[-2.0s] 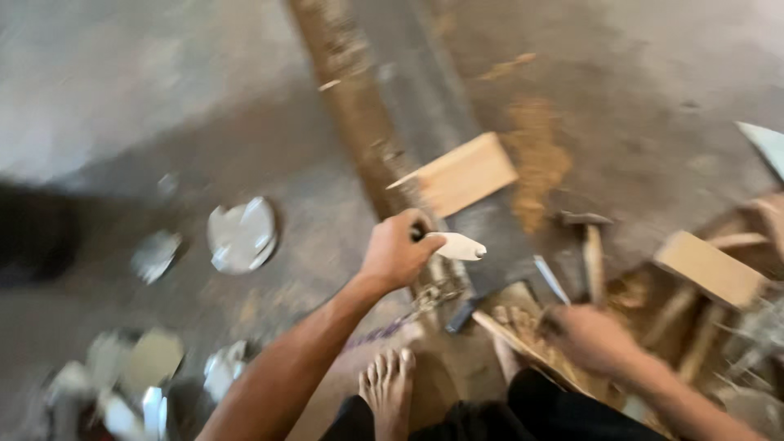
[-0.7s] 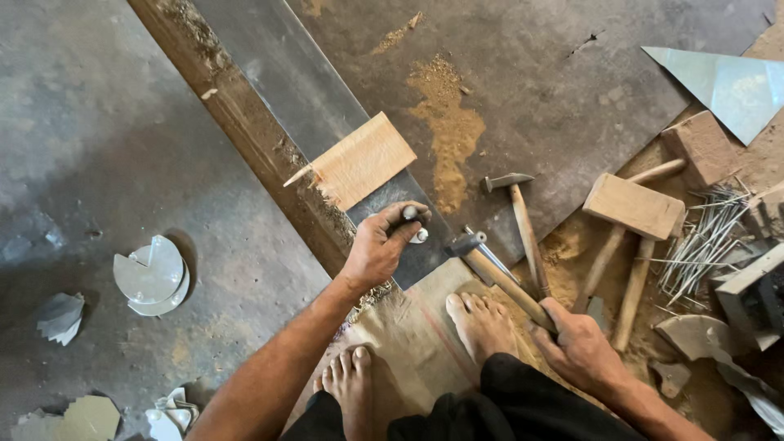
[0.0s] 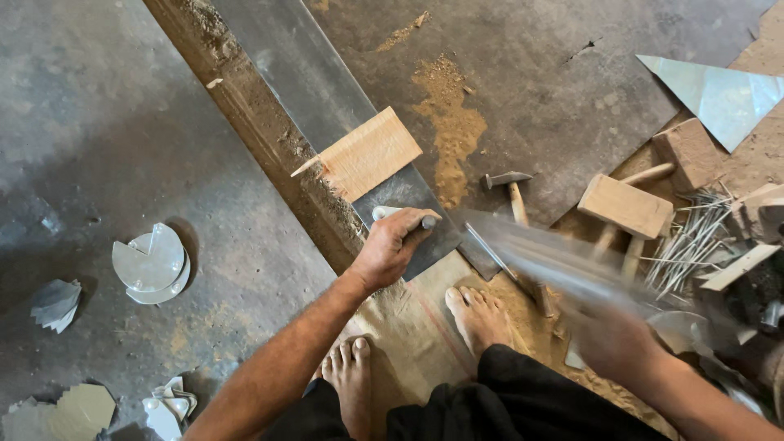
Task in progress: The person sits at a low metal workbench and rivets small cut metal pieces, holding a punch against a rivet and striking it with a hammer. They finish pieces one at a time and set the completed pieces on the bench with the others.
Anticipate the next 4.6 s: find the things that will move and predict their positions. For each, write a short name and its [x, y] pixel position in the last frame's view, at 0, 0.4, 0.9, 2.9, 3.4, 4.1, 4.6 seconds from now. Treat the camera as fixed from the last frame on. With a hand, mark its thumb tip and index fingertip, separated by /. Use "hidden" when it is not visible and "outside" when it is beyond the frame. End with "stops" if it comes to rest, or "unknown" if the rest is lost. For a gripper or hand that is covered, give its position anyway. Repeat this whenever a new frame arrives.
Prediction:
steel hammer with long wooden handle: [557, 276] [502, 262] [498, 239] [404, 325] stops
steel rivet punch: [426, 224] [399, 204] [361, 198] hidden [379, 218] [345, 238] [355, 246]
riveted oval metal plates: [388, 216] [388, 216] [388, 216] [377, 273] [409, 199] [371, 234] [391, 246]
left hand: [428, 233]/[432, 219] [407, 213]/[414, 201] [367, 208]/[370, 191] [343, 243]/[332, 234] [413, 221]/[415, 216] [380, 240]/[388, 241] [394, 251]/[399, 256]
right hand: [573, 303]/[569, 281] [529, 303]/[537, 297] [536, 280]/[544, 288] [698, 394]/[700, 382] [434, 241]/[429, 218] [401, 269]/[394, 254] [419, 278]/[408, 262]

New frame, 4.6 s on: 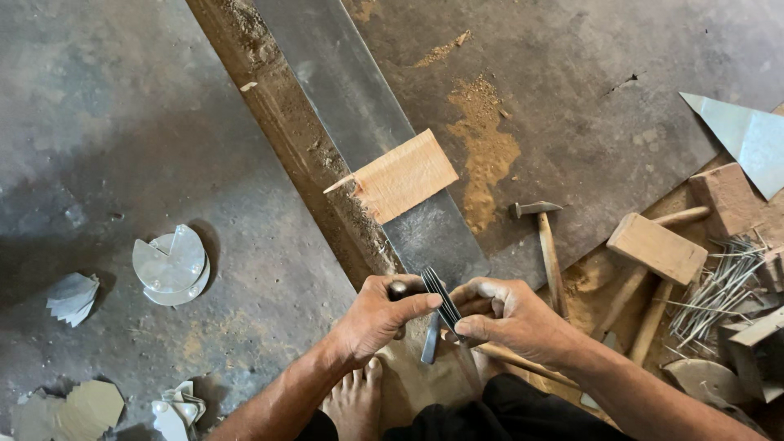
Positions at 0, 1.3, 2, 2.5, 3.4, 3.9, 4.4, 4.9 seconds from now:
steel rivet punch: [397, 289] [401, 320] [392, 314] [392, 316] [391, 318] [391, 319] [361, 305] [365, 312]
riveted oval metal plates: [441, 300] [442, 333] [433, 330] [435, 331] [433, 322] [434, 322] [403, 311] [402, 319]
riveted oval metal plate: hidden hidden hidden hidden hidden hidden [440, 283] [434, 264]
left hand: [438, 300]/[439, 302] [431, 310]/[444, 310] [422, 309]/[433, 306] [422, 312]/[433, 311] [422, 318]/[431, 309] [425, 320]/[432, 310] [389, 301]/[402, 296] [393, 307]/[403, 303]
right hand: [460, 328]/[446, 307] [460, 358]/[445, 334] [450, 352]/[438, 330] [453, 354]/[441, 333] [452, 351]/[443, 330] [452, 352]/[440, 329] [460, 312]/[454, 292] [420, 333]/[417, 313]

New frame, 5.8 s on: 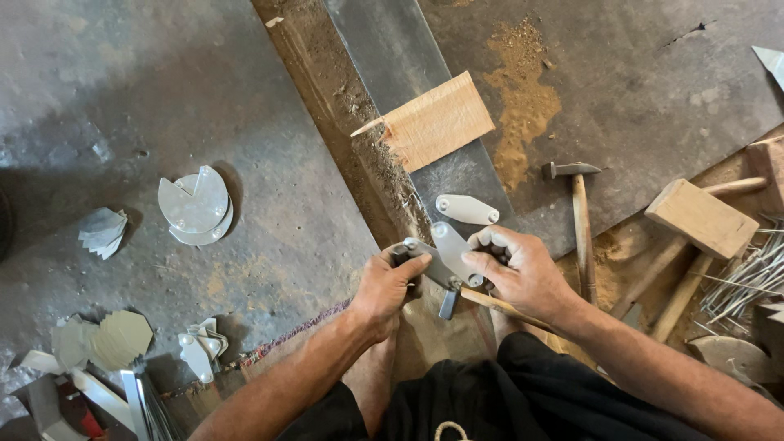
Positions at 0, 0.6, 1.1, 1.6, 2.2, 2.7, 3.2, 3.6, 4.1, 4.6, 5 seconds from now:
steel rivet punch: [398, 255] [411, 258] [407, 256] [385, 261] [379, 250] [419, 222] [429, 253] [413, 244] [412, 242] [370, 246] [199, 268]
riveted oval metal plates: [441, 260] [438, 253] [441, 262] [425, 256] [408, 235] [458, 220] [465, 248] [447, 238] [453, 223] [408, 232] [234, 255]
riveted oval metal plate: [467, 209] [467, 209] [467, 209] [462, 205] [458, 216] [477, 223] [487, 230] [487, 238] [454, 238] [404, 236] [231, 260]
left hand: [427, 258]/[425, 260] [432, 262]/[439, 256] [432, 262]/[438, 253] [409, 270]/[410, 263] [404, 256]/[402, 258] [441, 226]/[439, 211] [451, 259]/[447, 246] [438, 248]/[436, 250] [435, 246]/[433, 245] [380, 246]/[383, 245] [218, 261]/[214, 263]
right hand: [468, 258]/[468, 255] [454, 281]/[460, 267] [460, 276]/[458, 264] [465, 227]/[470, 201] [463, 233]/[465, 203] [509, 226]/[519, 222] [508, 242]/[518, 215] [508, 241]/[513, 231] [481, 248]/[478, 244] [432, 253]/[433, 246] [462, 249]/[464, 247]

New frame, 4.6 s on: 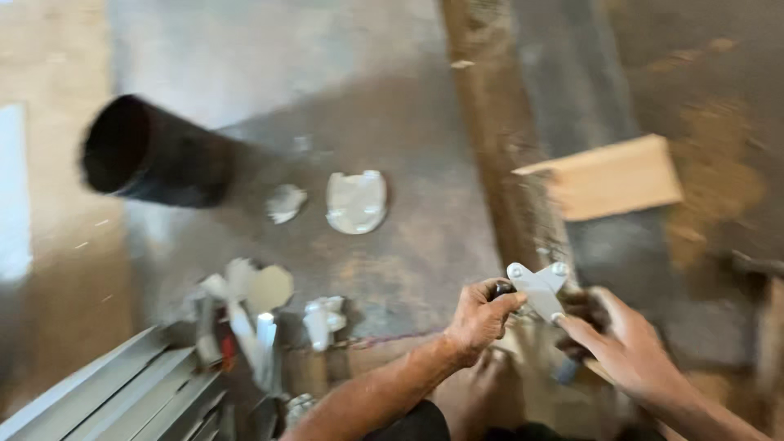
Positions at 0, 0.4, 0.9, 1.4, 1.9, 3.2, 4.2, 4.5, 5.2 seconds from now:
steel hammer with long wooden handle: [593, 366] [593, 366] [593, 366] [593, 366] [593, 366] [593, 366] outside [782, 370] [758, 416]
steel rivet punch: [501, 290] [340, 261] [281, 299] [302, 337] [303, 342] [632, 256] [688, 304] [682, 305] [651, 270]
riveted oval metal plates: [540, 288] [366, 258] [367, 270] stops
riveted oval metal plate: [535, 292] [363, 262] [369, 274] stops
riveted oval metal plates: [317, 326] [317, 326] [317, 326] [317, 326] [323, 332] [653, 280] [689, 332] stops
left hand: [512, 294]/[514, 294] [357, 260]/[351, 260] [295, 290]/[294, 289] [323, 327]/[309, 339] [331, 326]/[318, 341] [647, 276]/[650, 255] [694, 319]/[697, 299] [693, 320]/[700, 301] [663, 280]/[669, 275]
right hand: [567, 320]/[568, 312] [595, 325]/[596, 323] [611, 338]/[610, 337] [622, 349]/[617, 346] [625, 365]/[622, 361] [647, 292]/[670, 278] outside outside outside

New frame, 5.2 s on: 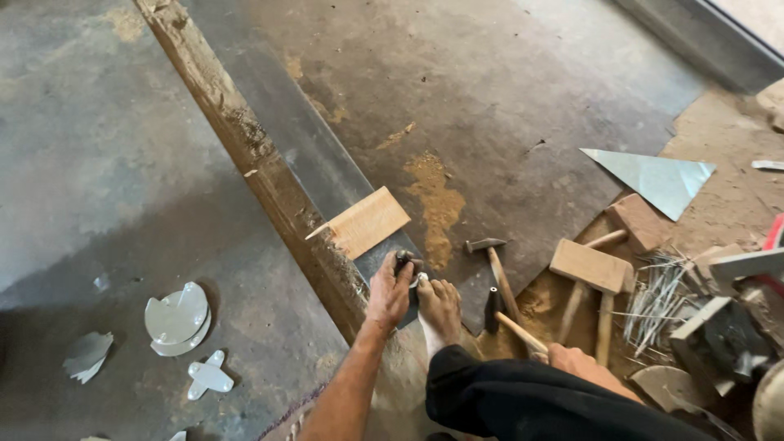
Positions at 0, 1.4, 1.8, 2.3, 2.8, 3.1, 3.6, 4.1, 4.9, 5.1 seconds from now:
steel hammer with long wooden handle: [521, 333] [445, 278] [523, 340] [513, 322] [501, 302] stops
steel rivet punch: [402, 260] [375, 270] [370, 286] [348, 293] [342, 284] [333, 295] [308, 301] [313, 319] [168, 377] [121, 400]
riveted oval metal plates: [416, 281] [416, 281] [403, 279] [388, 296] [371, 285] [366, 299] [346, 306] [340, 323] [202, 366] [207, 371]
left hand: [409, 263]/[413, 258] [376, 272]/[376, 263] [385, 277]/[363, 287] [370, 281]/[374, 296] [371, 275]/[374, 279] [364, 287]/[369, 292] [332, 297]/[342, 301] [337, 318]/[340, 322] [193, 365]/[174, 368] [141, 379]/[137, 392]
right hand: [541, 365]/[553, 363] [473, 301]/[482, 296] [544, 368]/[551, 357] [417, 315]/[405, 283] [384, 305]/[382, 292] [378, 317]/[377, 304] [368, 313]/[365, 302] [363, 323]/[346, 316] [402, 359]/[401, 346] [397, 356]/[401, 351]

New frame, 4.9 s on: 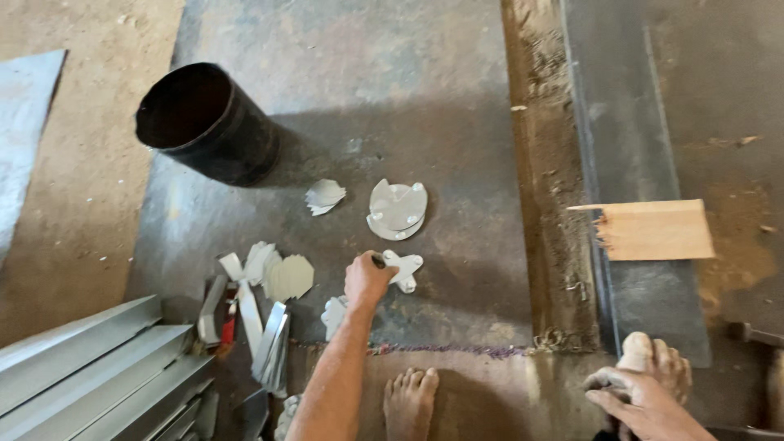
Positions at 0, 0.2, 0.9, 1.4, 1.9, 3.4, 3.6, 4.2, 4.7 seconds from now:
steel rivet punch: [377, 261] [340, 256] [330, 308] [421, 291] hidden [673, 315] [682, 323] [686, 330] [692, 325]
small triangular metal piece: [334, 315] [334, 315] [346, 320] [459, 318] [643, 290] [670, 354] stops
left hand: [400, 265]/[383, 256] [362, 250]/[350, 257] [344, 321]/[330, 297] [447, 315]/[433, 305] [647, 338]/[650, 276] [683, 328]/[678, 313] [690, 334]/[691, 318] [687, 340]/[689, 326] [694, 336]/[696, 322]
right hand: [591, 399]/[592, 382] [587, 391]/[587, 387] [591, 387]/[588, 386] [597, 351]/[590, 329] [673, 309]/[672, 298] outside outside outside outside

